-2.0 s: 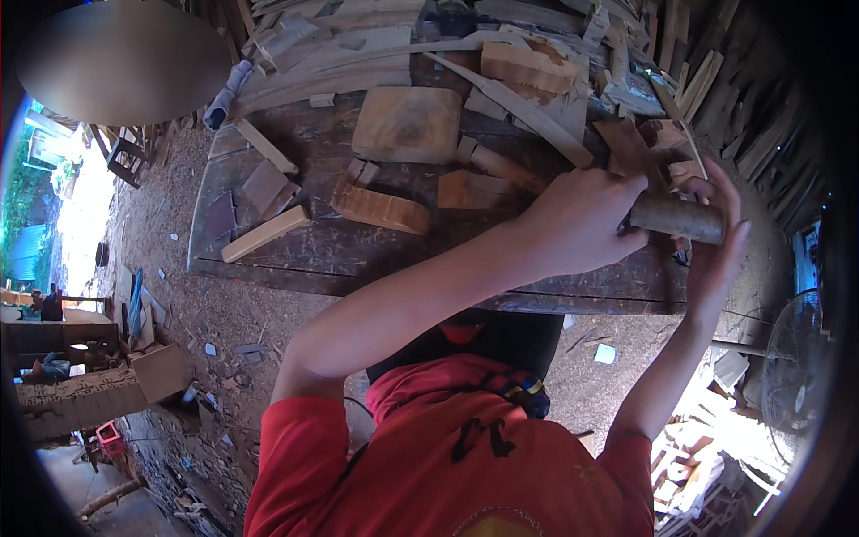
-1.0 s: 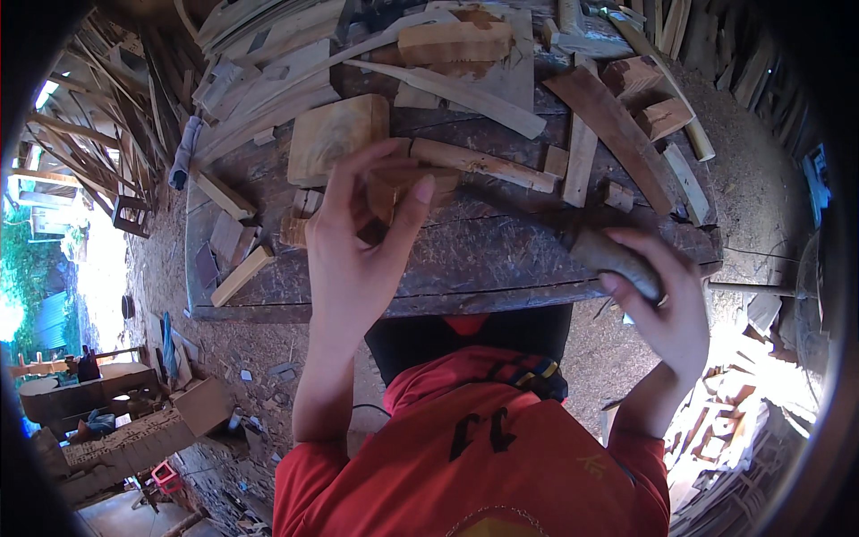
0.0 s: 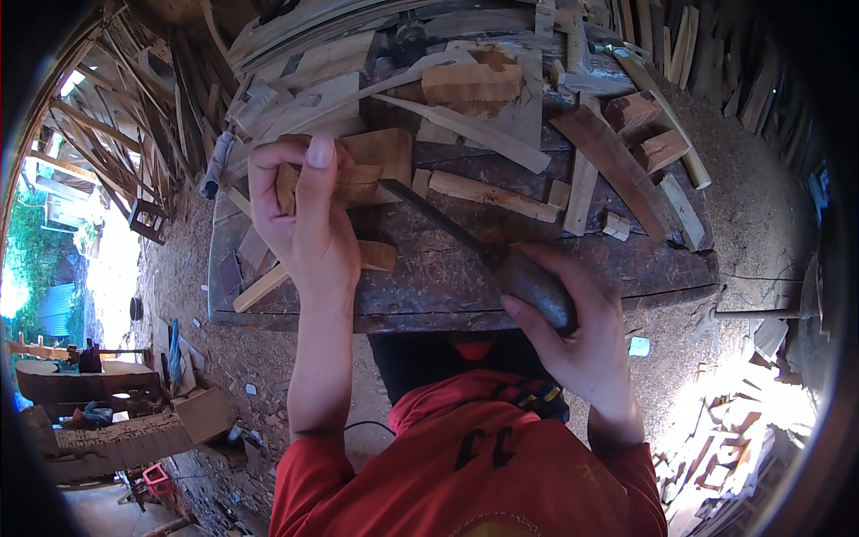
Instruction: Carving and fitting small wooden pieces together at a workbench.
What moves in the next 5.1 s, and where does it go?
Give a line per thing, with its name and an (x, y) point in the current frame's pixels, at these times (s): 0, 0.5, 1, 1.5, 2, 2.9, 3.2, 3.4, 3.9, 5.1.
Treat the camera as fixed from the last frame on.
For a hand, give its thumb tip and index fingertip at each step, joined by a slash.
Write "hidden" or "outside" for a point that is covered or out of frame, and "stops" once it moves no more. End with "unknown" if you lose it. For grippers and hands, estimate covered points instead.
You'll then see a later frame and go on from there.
wooden-handled chisel: (494, 256) (490, 266) (505, 272) (493, 290) (500, 290) (596, 237) (663, 193) (648, 228) (629, 253) (486, 246)
curved brown wooden block with a seam: (331, 185) (331, 187) (299, 180) (288, 198) (292, 215) (370, 242) (454, 273) (454, 273) (466, 249) (471, 250)
left hand: (327, 149)/(313, 158) (311, 146)/(305, 154) (218, 152)/(261, 152) (212, 143)/(256, 159) (211, 156)/(267, 142) (336, 135)/(399, 122) (457, 184)/(456, 166) (452, 225)/(436, 193) (489, 291)/(444, 220) (499, 293)/(445, 209)
right hand: (519, 302)/(532, 252) (515, 309)/(526, 255) (531, 327)/(536, 264) (524, 341)/(526, 276) (532, 339)/(532, 279) (625, 313)/(679, 228) (695, 270)/(738, 222) (721, 268)/(756, 227) (783, 239)/(783, 172) (651, 150)/(633, 74)

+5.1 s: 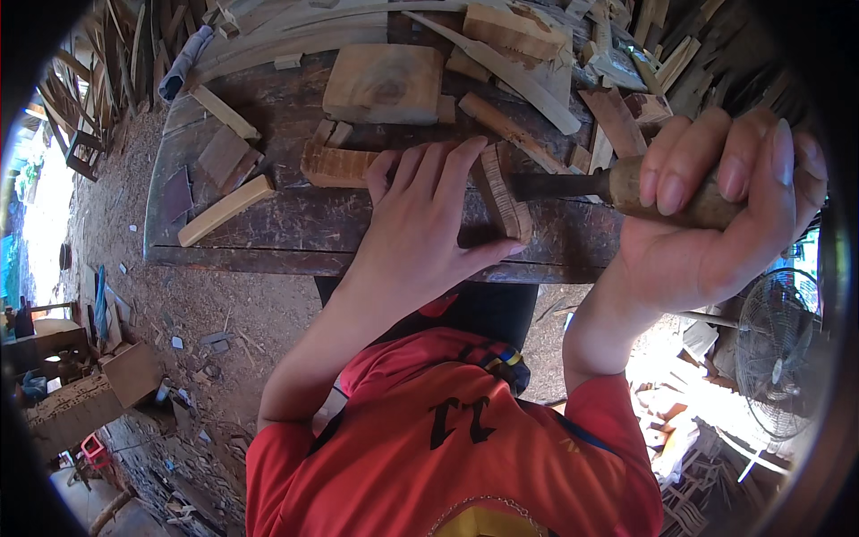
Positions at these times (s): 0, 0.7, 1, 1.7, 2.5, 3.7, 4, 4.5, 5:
wooden-handled chisel: (611, 185) (598, 198) (597, 184) (612, 201) (626, 209) (589, 126) (552, 141) hidden hidden
curved brown wooden block with a seam: (502, 193) (503, 194) (502, 193) (503, 195) (498, 203) (359, 145) (277, 144) (255, 143) (167, 180)
curved brown wooden block: (340, 166) (340, 166) (340, 166) (340, 166) (340, 166) (340, 166) (340, 166) (342, 132) hidden
left hand: (517, 245)/(483, 143) (519, 247)/(486, 142) (516, 247)/(484, 145) (519, 247)/(483, 146) (517, 249)/(495, 148) (354, 190)/(324, 146) (275, 187)/(236, 157) (250, 186)/(218, 143) (157, 226)/(159, 182)
right hand: (784, 168)/(799, 131) (779, 205)/(792, 176) (756, 145)/(771, 131) (757, 202)/(777, 209) (732, 217)/(733, 200) (592, 171)/(623, 148) (422, 193)/(433, 146) (404, 184)/(394, 151) (367, 176)/(358, 164)

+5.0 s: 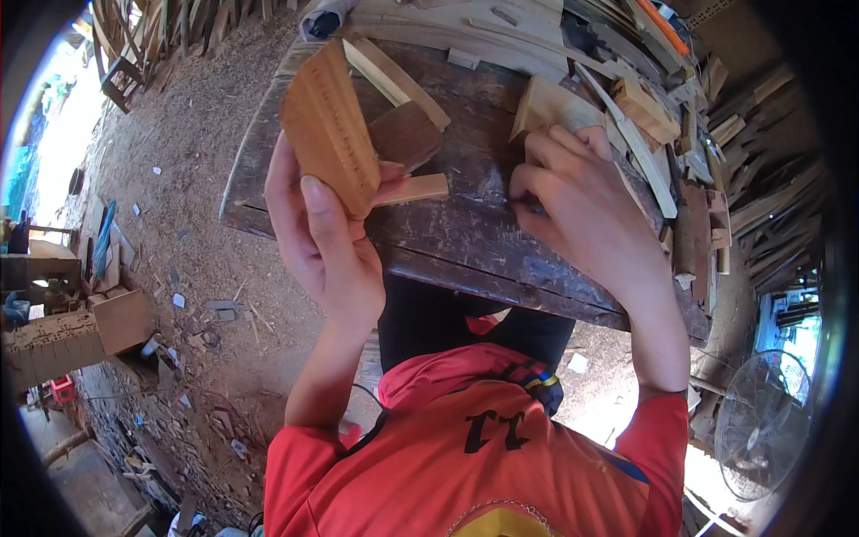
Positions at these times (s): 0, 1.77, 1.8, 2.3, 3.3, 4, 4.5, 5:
curved brown wooden block with a seam: (331, 130) (648, 158) (651, 160) (641, 171) (643, 176) (672, 167) (678, 172) (671, 174)
small metal nail: hidden hidden hidden (686, 189) (680, 202) (703, 155) (698, 158) (695, 162)
left hand: (304, 187)/(298, 127) (652, 184)/(641, 141) (658, 188)/(644, 145) (655, 199)/(645, 150) (667, 209)/(652, 169) (677, 159)/(666, 140) (681, 169)/(675, 147) (671, 169)/(665, 142)
right hand: (535, 209)/(533, 196) (698, 183)/(699, 165) (697, 184)/(698, 166) (693, 191)/(694, 171) (686, 201)/(689, 184) (718, 178)/(713, 165) (714, 177)/(708, 168) (710, 178)/(707, 172)

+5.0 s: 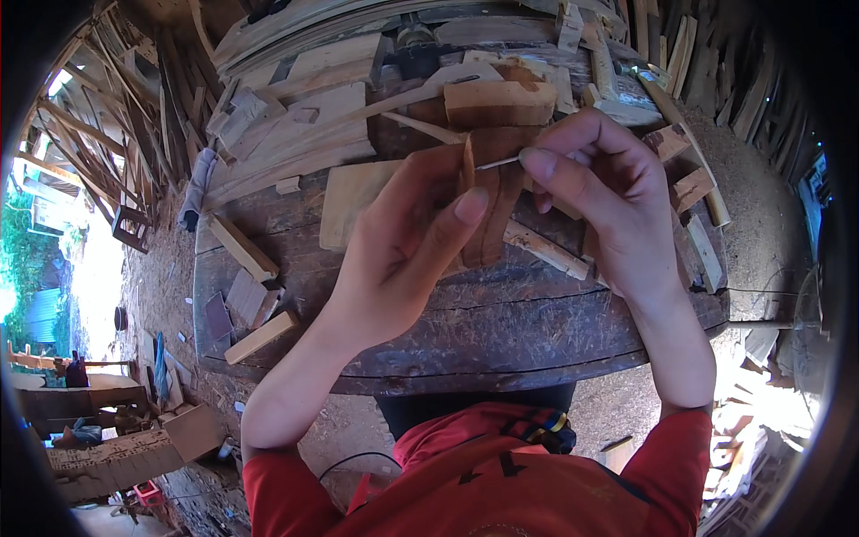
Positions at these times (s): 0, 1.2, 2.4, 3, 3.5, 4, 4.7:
curved brown wooden block with a seam: (490, 196) (484, 199) (484, 205) (477, 193) (495, 228) (550, 274) (559, 301)
small metal nail: (498, 164) (485, 184) hidden hidden hidden hidden hidden
left hand: (466, 200)/(477, 154) (503, 227)/(485, 177) (475, 189)/(474, 164) (457, 168)/(472, 160) (492, 194)/(505, 181) (552, 247)/(561, 227) (566, 299)/(563, 265)
right hand: (542, 166)/(542, 157) (530, 184)/(541, 165) (512, 197)/(523, 177) (526, 209)/(535, 155) (556, 270)/(570, 227) (575, 274)/(596, 245) (585, 312)/(597, 296)

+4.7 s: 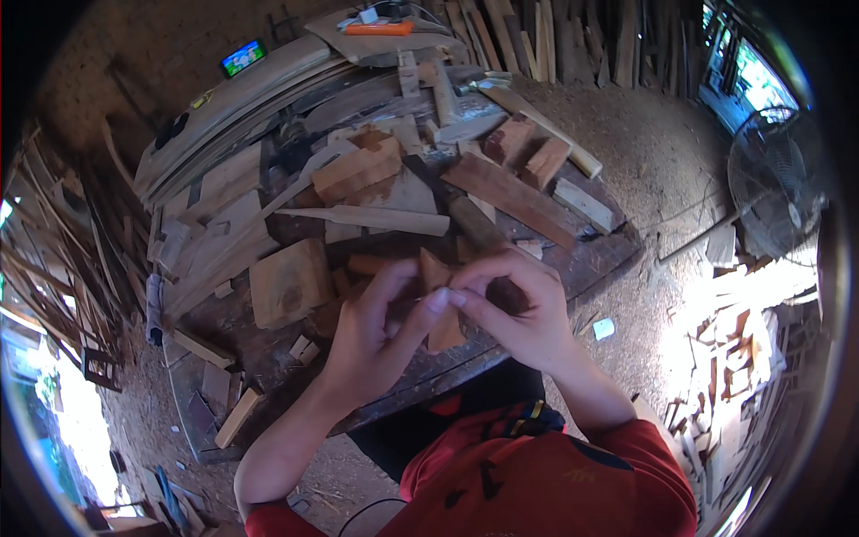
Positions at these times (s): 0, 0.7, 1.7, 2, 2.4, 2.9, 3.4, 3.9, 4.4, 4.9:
curved brown wooden block with a seam: (440, 302) (307, 251) (310, 240) (315, 241) (314, 241) (319, 248) (325, 254) (323, 255) (322, 257) (323, 248)
curved brown wooden block: (372, 266) (372, 266) (355, 217) (353, 214) (350, 219) (355, 225) (364, 229) (363, 230) (362, 232) (365, 222)
left hand: (440, 298)/(435, 274) (295, 221)/(313, 215) (300, 215)/(297, 193) (322, 219)/(306, 189) (322, 223)/(306, 191) (316, 225)/(317, 199) (317, 230)/(323, 197) (316, 230)/(322, 197) (316, 233)/(323, 199) (336, 245)/(336, 204)
right hand: (461, 301)/(461, 284) (456, 297)/(451, 281) (365, 236)/(341, 207) (353, 235)/(328, 177) (353, 239)/(312, 179) (373, 292)/(299, 189) (373, 282)/(302, 193) (373, 283)/(305, 192) (374, 287)/(302, 196) (376, 280)/(301, 190)

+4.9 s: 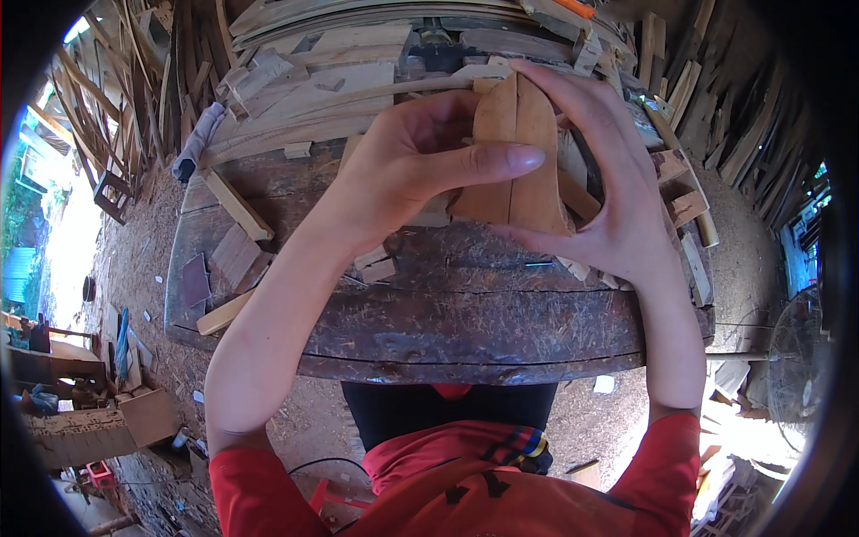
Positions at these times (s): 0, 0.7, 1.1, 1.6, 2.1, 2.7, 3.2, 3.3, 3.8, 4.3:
curved brown wooden block with a seam: (490, 153) (497, 119) (495, 116) (488, 115) (378, 62) (376, 68) (453, 111) (464, 125) (484, 143) (488, 160)
curved brown wooden block: (538, 156) (537, 124) (540, 118) (537, 118) (433, 44) (418, 47) (498, 107) (498, 116) (559, 164) (546, 176)
long pale tapered wooden stick: hidden hidden hidden hidden (535, 161) (525, 140) (543, 83) (528, 88) (540, 79) (515, 90)
left hand: (537, 157)/(518, 116) (508, 170)/(494, 103) (506, 166)/(493, 99) (502, 163)/(488, 98) (412, 41)/(403, 28) (398, 45)/(393, 44) (482, 106)/(472, 85) (492, 123)/(486, 96) (519, 141)/(506, 110) (527, 170)/(504, 126)
right hand: (520, 225)/(527, 69) (542, 164)/(535, 91) (546, 160)/(539, 85) (544, 155)/(537, 81) (622, 87)/(610, 48) (555, 175)/(567, 164) (562, 132)/(545, 114) (550, 141)/(531, 123) (558, 121)/(541, 109) (540, 139)/(528, 123)

